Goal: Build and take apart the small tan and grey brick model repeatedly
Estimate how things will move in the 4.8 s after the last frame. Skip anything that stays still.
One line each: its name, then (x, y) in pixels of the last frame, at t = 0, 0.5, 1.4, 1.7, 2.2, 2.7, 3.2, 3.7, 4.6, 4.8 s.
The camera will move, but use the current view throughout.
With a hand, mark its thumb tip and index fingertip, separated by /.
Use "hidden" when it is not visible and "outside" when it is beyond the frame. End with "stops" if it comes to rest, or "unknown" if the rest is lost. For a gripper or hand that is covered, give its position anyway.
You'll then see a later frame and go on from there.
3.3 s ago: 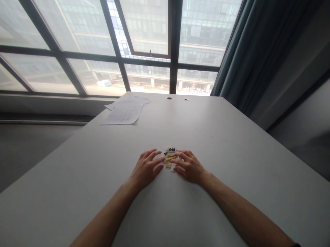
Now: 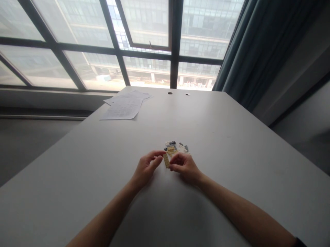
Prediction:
long tan brick strip: (166, 161) (167, 160) (167, 163) (164, 168) (164, 171) (164, 170) (164, 170) (163, 170) (162, 176) (162, 176)
long tan brick strip: (168, 161) (169, 160) (169, 163) (166, 168) (166, 171) (166, 170) (166, 170) (165, 170) (164, 175) (164, 175)
long tan brick strip: hidden hidden hidden (171, 157) (171, 157) (171, 157) (171, 157) (168, 157) (164, 158) (165, 159)
left hand: (163, 158)/(166, 154) (169, 167)/(167, 154) (168, 167)/(168, 156) (165, 176)/(164, 163) (164, 178)/(165, 165) (164, 177)/(165, 165) (164, 177)/(165, 165) (164, 176)/(165, 165) (166, 166)/(165, 153) (167, 166)/(165, 153)
right hand: (168, 168)/(171, 164) (171, 164)/(173, 160) (170, 165)/(168, 164) (182, 151)/(181, 151) (177, 159)/(174, 153) (175, 151)/(172, 147) (172, 150)/(173, 148) (168, 163)/(166, 152) (165, 166)/(165, 155) (165, 169)/(165, 151)

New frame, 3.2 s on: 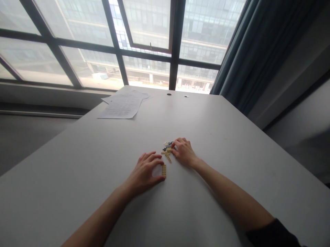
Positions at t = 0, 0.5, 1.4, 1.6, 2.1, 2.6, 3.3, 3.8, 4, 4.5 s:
long tan brick strip: (169, 158) (167, 158) (164, 158) (164, 158) (169, 159) (169, 170) stops
left hand: (163, 177)/(164, 165) (162, 176)/(164, 165) (166, 165)/(164, 152) (166, 166)/(165, 153) (164, 165)/(165, 159) (161, 166)/(163, 165) (163, 178)/(164, 166) (164, 171)/(164, 159) (160, 158)/(162, 151) (163, 153)/(164, 155)
right hand: (171, 150)/(172, 148) (166, 163)/(165, 152) (165, 165)/(165, 155) (165, 169)/(165, 151) (173, 161)/(173, 158) (171, 163)/(166, 162) (169, 175)/(166, 165) (174, 167)/(170, 159) (177, 161)/(174, 156) (176, 161)/(174, 157)

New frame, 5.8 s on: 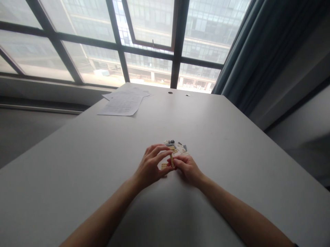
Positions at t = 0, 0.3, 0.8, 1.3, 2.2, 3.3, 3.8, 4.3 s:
long tan brick strip: (172, 161) (172, 159) (170, 158) (171, 158) hidden (174, 169) (176, 172) (169, 170)
left hand: (172, 165)/(173, 154) (172, 165)/(173, 154) (170, 163)/(172, 153) (171, 164)/(175, 153) (157, 154)/(159, 152) (162, 176)/(166, 160) (162, 179)/(166, 163) (162, 177)/(165, 165)
right hand: (173, 160)/(169, 162) (172, 163)/(174, 163) (171, 163)/(171, 159) (173, 167)/(171, 151) (167, 239)/(158, 217) (178, 172)/(178, 166) (181, 173)/(175, 162) (170, 178)/(168, 165)

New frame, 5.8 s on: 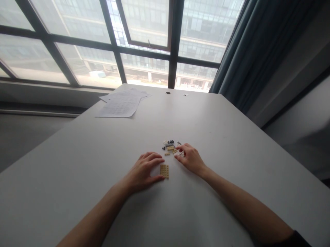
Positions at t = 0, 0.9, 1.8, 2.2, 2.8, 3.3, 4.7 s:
wide tan brick: (171, 148) (175, 158) (170, 166) (172, 165) (173, 168) stops
left hand: (164, 178)/(165, 163) (163, 180)/(166, 166) (167, 174)/(168, 161) (168, 169)/(170, 163) (162, 164)/(164, 161) stops
right hand: (175, 156)/(175, 150) (173, 162)/(175, 157) (172, 172)/(171, 163) (175, 161)/(169, 165) (175, 172)/(173, 165) (179, 160)/(179, 153) (181, 161)/(172, 158)

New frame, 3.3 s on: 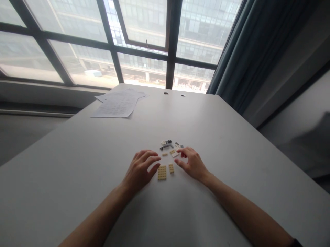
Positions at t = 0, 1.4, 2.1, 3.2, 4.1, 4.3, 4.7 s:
narrow grey brick: (167, 145) (167, 145) (167, 145) (165, 145) (173, 157) (174, 158) (177, 164)
left hand: (158, 164)/(160, 160) (158, 163)/(161, 161) (158, 163)/(160, 162) (166, 146)/(166, 146) (173, 157)/(175, 153) (174, 157)/(174, 155) (173, 169)/(172, 161)
right hand: (177, 160)/(177, 154) (179, 162)/(170, 158) (175, 172)/(173, 162) (185, 153)/(182, 150) (175, 163)/(176, 154) (174, 165)/(174, 153) (179, 169)/(174, 161)

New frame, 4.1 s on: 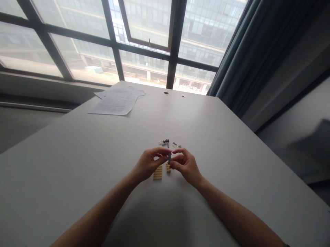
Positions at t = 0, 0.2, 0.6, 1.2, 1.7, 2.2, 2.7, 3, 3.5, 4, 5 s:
long tan brick strip: (155, 174) (155, 174) (155, 174) (155, 174) (155, 174) (155, 174) (155, 174) (155, 174) (154, 173) (146, 174) (144, 176)
long tan brick strip: (157, 174) (157, 174) (157, 174) (157, 174) (157, 174) (157, 174) (157, 174) (157, 174) (155, 174) (147, 175) (147, 175)
long tan brick strip: (159, 174) (159, 174) (159, 174) (159, 174) (159, 174) (159, 174) (159, 174) (159, 174) (157, 174) (149, 175) (149, 175)
long tan brick strip: (161, 174) (161, 174) (161, 174) (161, 174) (161, 174) (161, 174) (161, 174) (161, 174) (160, 174) (152, 175) (151, 174)
wide tan brick: (168, 169) (168, 169) (168, 167) (168, 167) (168, 167) (168, 167) (168, 167) (168, 167) (167, 168) (157, 171) (158, 171)
narrow grey brick: (170, 157) (170, 158) (173, 165) (171, 167) (171, 167) (171, 167) (171, 167) (171, 167) (170, 168) (161, 171) (161, 171)
left hand: (170, 158)/(171, 153) (170, 158)/(170, 155) (168, 170)/(168, 162) (168, 173)/(168, 166) (168, 171)/(167, 161) (155, 153)/(157, 148) (156, 155)/(158, 151) (161, 177)/(162, 160) (160, 183)/(162, 165) (154, 181)/(156, 169) (153, 175)/(154, 162)
right hand: (171, 163)/(173, 155) (170, 165)/(170, 154) (175, 170)/(171, 161) (173, 172)/(168, 162) (173, 169)/(170, 160) (185, 153)/(183, 146) (182, 157)/(179, 151) (171, 175)/(169, 159) (166, 175)/(165, 164) (156, 177)/(156, 168) (172, 164)/(170, 155)

